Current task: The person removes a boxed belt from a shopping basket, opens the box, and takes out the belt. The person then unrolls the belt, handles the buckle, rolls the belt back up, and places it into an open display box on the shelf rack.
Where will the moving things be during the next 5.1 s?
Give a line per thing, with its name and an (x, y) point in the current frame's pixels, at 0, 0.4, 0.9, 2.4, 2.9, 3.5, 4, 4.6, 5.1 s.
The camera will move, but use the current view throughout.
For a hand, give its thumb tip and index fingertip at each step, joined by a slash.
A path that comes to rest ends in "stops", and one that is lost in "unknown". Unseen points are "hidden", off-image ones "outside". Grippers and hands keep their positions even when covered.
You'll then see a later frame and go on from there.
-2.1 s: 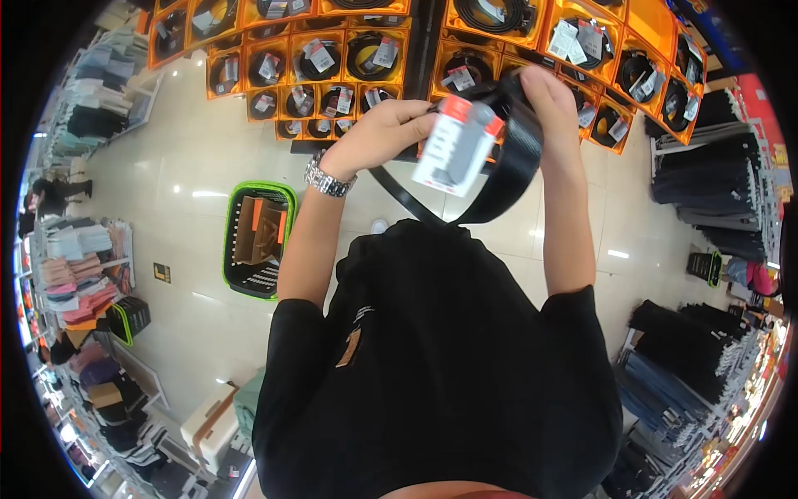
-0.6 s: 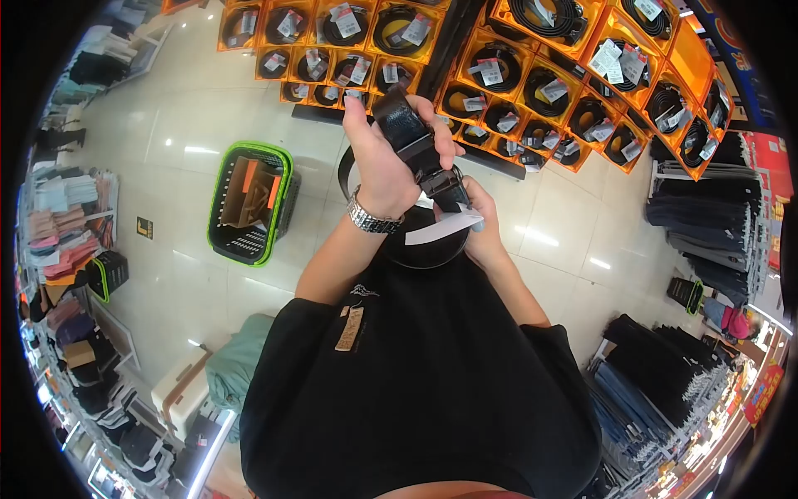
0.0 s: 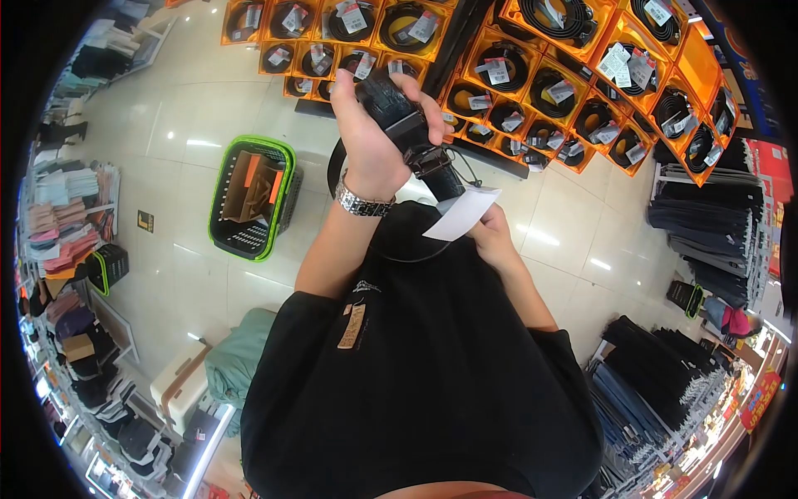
black leather belt with tag: (418, 160) (420, 150) (422, 153) (408, 150) (404, 137) (427, 145) (422, 146) (391, 131) (391, 125)
left hand: (333, 75)/(408, 94) (338, 63)/(408, 79) (354, 60)/(415, 85) (339, 57)/(385, 80) (330, 53)/(373, 70) (355, 57)/(417, 81) (348, 58)/(406, 80) (313, 50)/(365, 68) (326, 47)/(364, 60)
right hand: (460, 210)/(455, 208) (459, 224)/(450, 218) (452, 209)/(450, 206) (457, 226)/(462, 225) (477, 229)/(483, 227) (471, 184)/(462, 187) (475, 204)/(475, 207) (480, 213)/(480, 219) (482, 211)/(477, 218)

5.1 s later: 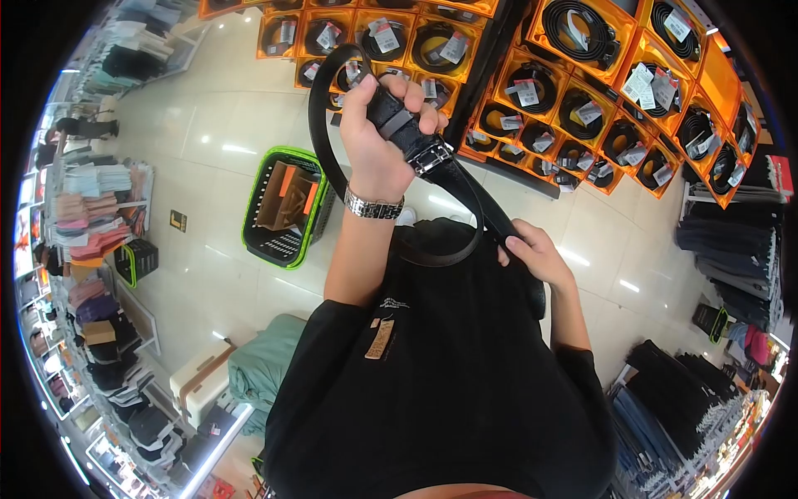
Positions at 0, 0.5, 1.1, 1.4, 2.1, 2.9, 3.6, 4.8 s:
black leather belt with tag: (421, 152) (390, 140) (405, 129) (422, 120) (443, 138) (503, 200) (494, 205) (457, 169)
left hand: (359, 78)/(395, 92) (295, 108)/(366, 91) (348, 112)/(390, 83) (363, 92)/(414, 83) (439, 72)/(457, 81) (479, 164)/(493, 145) (469, 180)/(476, 160) (437, 178)/(456, 134)
right hand: (507, 236)/(502, 242) (449, 203)/(444, 204) (445, 180)/(457, 153) (471, 162)/(484, 131) (461, 165)/(466, 124) (490, 153)/(487, 176) (473, 186)/(463, 169) (456, 192)/(457, 141)

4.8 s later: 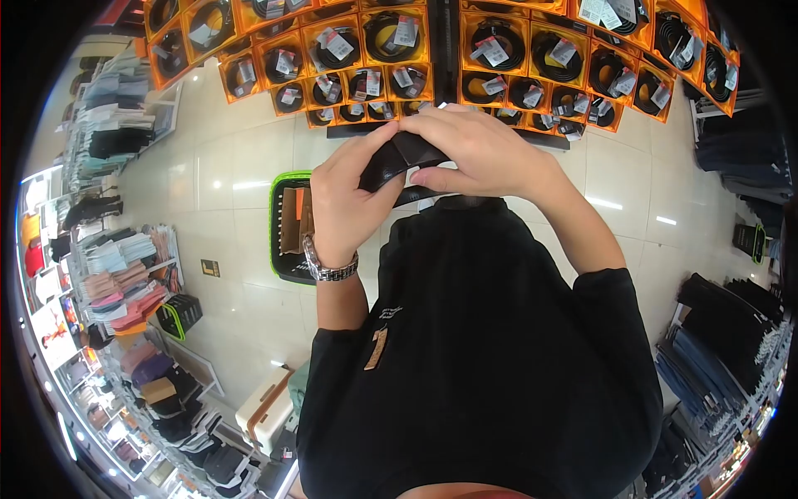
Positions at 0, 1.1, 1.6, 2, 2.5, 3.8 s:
black leather belt with tag: (411, 156) (416, 143) (438, 168) (440, 174) (447, 174) (442, 141)
left hand: (396, 171)/(395, 122) (385, 150)/(395, 124) (385, 163)/(387, 148) (417, 163)/(408, 157) (421, 164)/(415, 153) (416, 158)/(414, 132)
right hand: (417, 179)/(403, 128) (448, 140)/(442, 110) (458, 140)/(480, 157) (447, 154)/(476, 177) (439, 150)/(467, 176) (466, 158)/(462, 117)

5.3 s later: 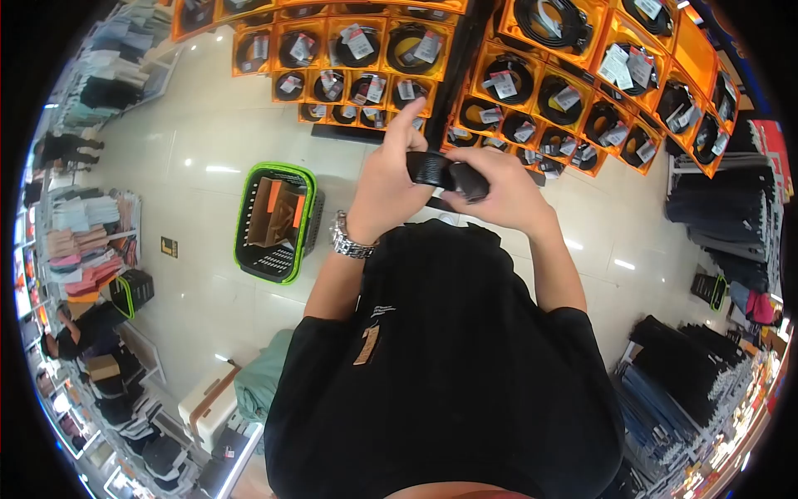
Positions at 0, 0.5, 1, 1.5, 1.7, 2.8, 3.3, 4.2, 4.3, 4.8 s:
black leather belt with tag: (446, 175) (472, 126) (449, 127) (432, 122) (455, 135) (475, 140) (479, 124) (473, 144) (456, 145) (462, 175)
left hand: (428, 172)/(420, 104) (458, 141)/(454, 122) (435, 108)/(439, 101) (421, 101)/(429, 88) (411, 106)/(422, 81) (456, 116)/(465, 103) (459, 83)/(472, 84) (403, 93)/(421, 62) (414, 106)/(427, 74) (442, 159)/(470, 117)
right hand: (448, 199)/(451, 158) (495, 134)/(495, 112) (449, 165)/(456, 129) (452, 178)/(464, 151) (474, 178)/(479, 146) (445, 193)/(455, 144) (461, 194)/(457, 143) (534, 223)/(507, 220) (523, 218)/(487, 206) (495, 175)/(463, 186)

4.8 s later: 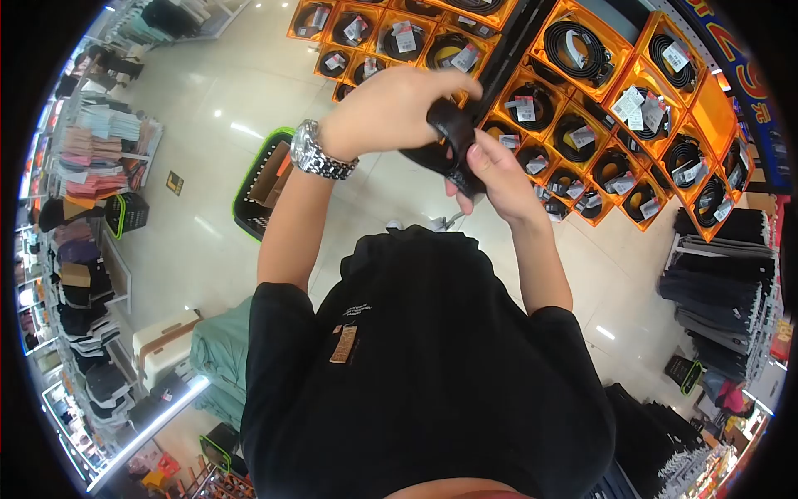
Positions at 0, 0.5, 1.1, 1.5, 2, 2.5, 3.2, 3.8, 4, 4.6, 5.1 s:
black leather belt with tag: (449, 140) (425, 119) (402, 132) (404, 117) (382, 105) (423, 128) (415, 123) (459, 132) (458, 130) (457, 144) (469, 130)
left hand: (435, 122)/(467, 92) (409, 81)/(419, 79) (394, 117)/(405, 103) (400, 100)/(404, 114) (364, 79)/(370, 81) (413, 104)/(411, 81) (401, 105)/(410, 89) (443, 114)/(442, 88) (447, 111)/(450, 115) (453, 128)/(461, 113) (463, 121)/(477, 127)
right hand: (477, 142)/(450, 155) (457, 130)/(428, 119) (425, 155)/(414, 142) (420, 150)/(415, 137) (433, 167)/(429, 132) (454, 154)/(432, 155) (459, 177)/(448, 152) (479, 161)/(459, 149) (477, 159)/(462, 148) (484, 165)/(469, 145) (499, 157)/(476, 145)

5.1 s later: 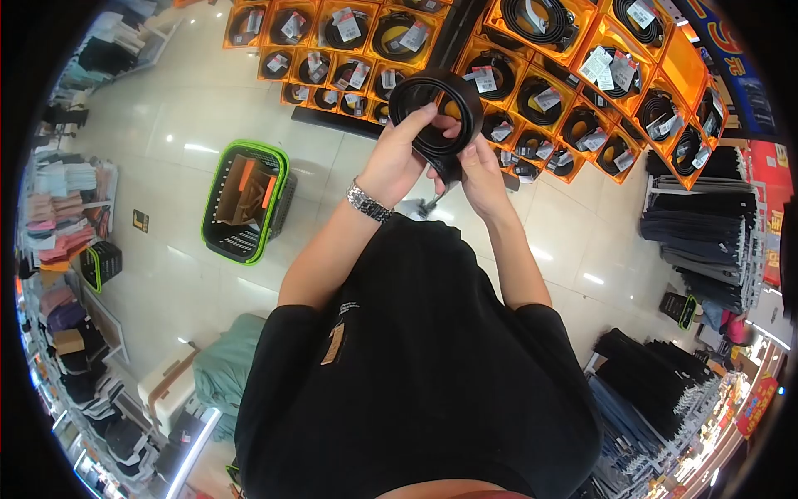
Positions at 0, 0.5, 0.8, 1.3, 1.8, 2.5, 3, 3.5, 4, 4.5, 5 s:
black leather belt with tag: (436, 119) (414, 100) (409, 109) (431, 153) (431, 127) (425, 155) (442, 139) (427, 120) (431, 150) (428, 130) (428, 126)
left hand: (428, 110)/(445, 113) (405, 86)/(415, 86) (397, 97)/(405, 93) (420, 143)/(425, 115) (420, 107)/(419, 118) (412, 144)/(418, 122) (428, 129)/(427, 97) (419, 108)/(419, 99) (423, 143)/(429, 106) (417, 115)/(420, 111) (414, 113)/(419, 101)
right hand: (473, 143)/(445, 132) (452, 165)/(444, 134) (459, 190)/(442, 158) (466, 163)/(445, 168) (466, 151)/(437, 144) (468, 176)/(452, 148) (476, 153)/(449, 143) (462, 157)/(442, 146) (464, 165)/(439, 165) (459, 151)/(425, 142) (468, 168)/(430, 148)

